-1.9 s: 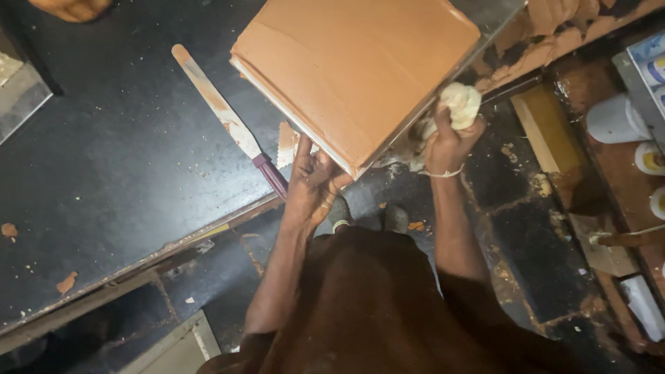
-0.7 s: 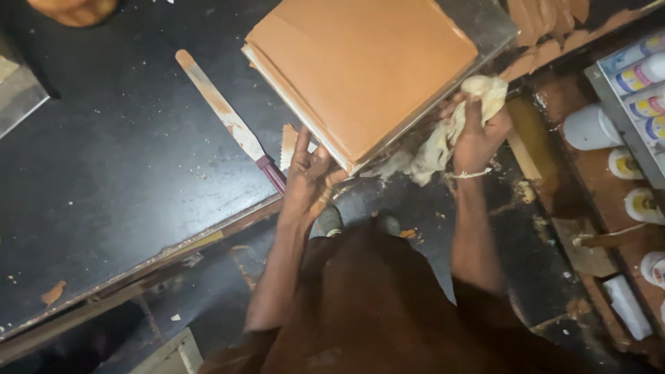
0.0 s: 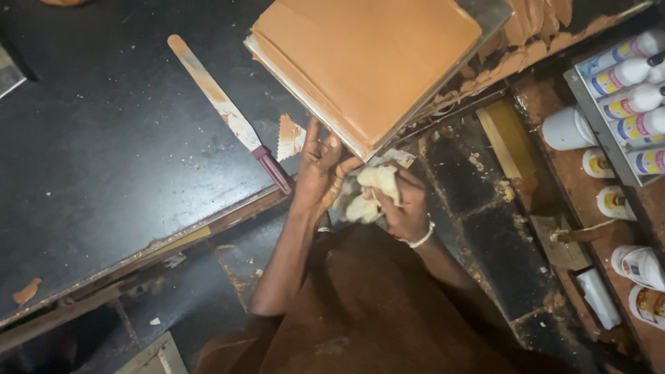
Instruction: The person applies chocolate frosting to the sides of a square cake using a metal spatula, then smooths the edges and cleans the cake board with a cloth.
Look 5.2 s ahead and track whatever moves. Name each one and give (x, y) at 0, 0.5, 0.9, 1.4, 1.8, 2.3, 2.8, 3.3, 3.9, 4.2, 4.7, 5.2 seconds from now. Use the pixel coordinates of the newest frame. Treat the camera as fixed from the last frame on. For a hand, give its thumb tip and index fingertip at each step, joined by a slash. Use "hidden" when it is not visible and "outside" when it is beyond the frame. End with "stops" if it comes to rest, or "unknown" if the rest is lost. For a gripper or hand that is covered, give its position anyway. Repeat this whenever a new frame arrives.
square frosted cake on metal board: (366, 50) (370, 41) (371, 44) (374, 47) (368, 48) (370, 48) (368, 50) (375, 51) (383, 45) (379, 49) (384, 49) (388, 45)
stained pale yellow cloth: (375, 189) (416, 163) (456, 112) (422, 142) (396, 157) (399, 159) (426, 140) (407, 162) (411, 190) (455, 198) (459, 157) (459, 133)
left hand: (336, 140)/(324, 107) (337, 135)/(325, 103) (340, 138)/(326, 104) (345, 140)/(325, 104) (343, 141)/(323, 108) (345, 143)/(325, 109) (344, 142)/(321, 107) (352, 143)/(327, 108) (376, 147)/(371, 121) (378, 152)/(372, 139) (280, 114)/(307, 93) (322, 135)/(316, 96)
right hand: (383, 185)/(376, 176) (448, 120)/(447, 112) (454, 102)/(453, 92) (433, 125)/(431, 129) (402, 144)/(403, 142) (394, 154)/(394, 151) (438, 134)/(446, 120) (400, 163)/(398, 155) (452, 193)/(452, 182) (504, 183)/(488, 177) (473, 144)/(469, 137) (495, 105)/(497, 97)

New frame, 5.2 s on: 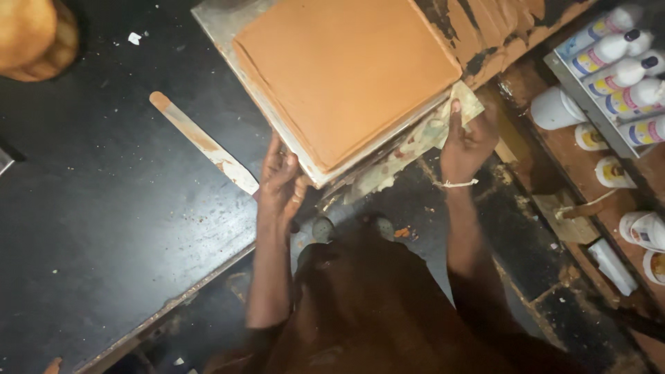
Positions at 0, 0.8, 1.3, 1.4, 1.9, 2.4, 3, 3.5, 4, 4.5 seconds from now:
square frosted cake on metal board: (345, 62) (348, 63) (352, 66) (351, 67) (353, 64) (348, 66) (353, 64) (359, 66) (348, 69) (338, 69)
stained pale yellow cloth: (428, 135) (441, 117) (444, 123) (446, 124) (435, 120) (416, 136) (376, 182) (371, 197) (422, 186) (450, 158)
left hand: (294, 156)/(287, 119) (310, 161)/(294, 122) (312, 164)/(294, 124) (312, 165)/(294, 124) (318, 165)/(298, 123) (327, 168)/(309, 128) (334, 172)/(308, 127) (341, 167)/(309, 123) (362, 167)/(355, 153) (367, 168)/(370, 146)
right hand: (457, 103)/(458, 96) (454, 94)/(455, 88) (469, 95)/(475, 87) (472, 98)/(476, 90) (448, 96)/(448, 94) (417, 129)/(418, 119) (376, 178)/(375, 170) (367, 196)/(365, 189) (450, 188)/(445, 185) (470, 125)/(469, 118)

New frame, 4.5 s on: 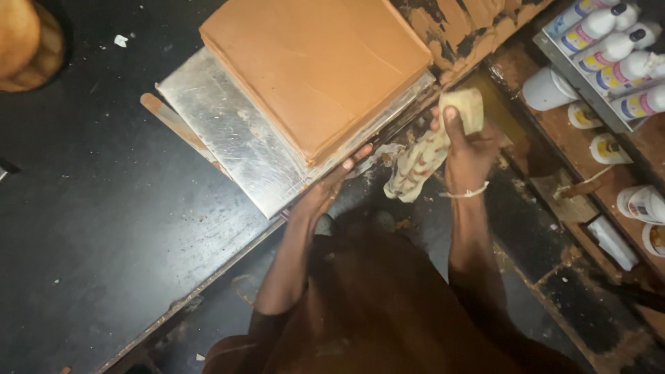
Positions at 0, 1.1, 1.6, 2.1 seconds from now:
stained pale yellow cloth: (431, 145) (414, 103) (403, 98) (390, 122)
left hand: (350, 162)/(354, 139) (239, 160)/(238, 129) (239, 166)/(237, 136) (244, 167)/(240, 138)
right hand: (449, 111)/(448, 103) (428, 67)/(427, 57) (404, 83)/(405, 79) (388, 120)/(385, 109)

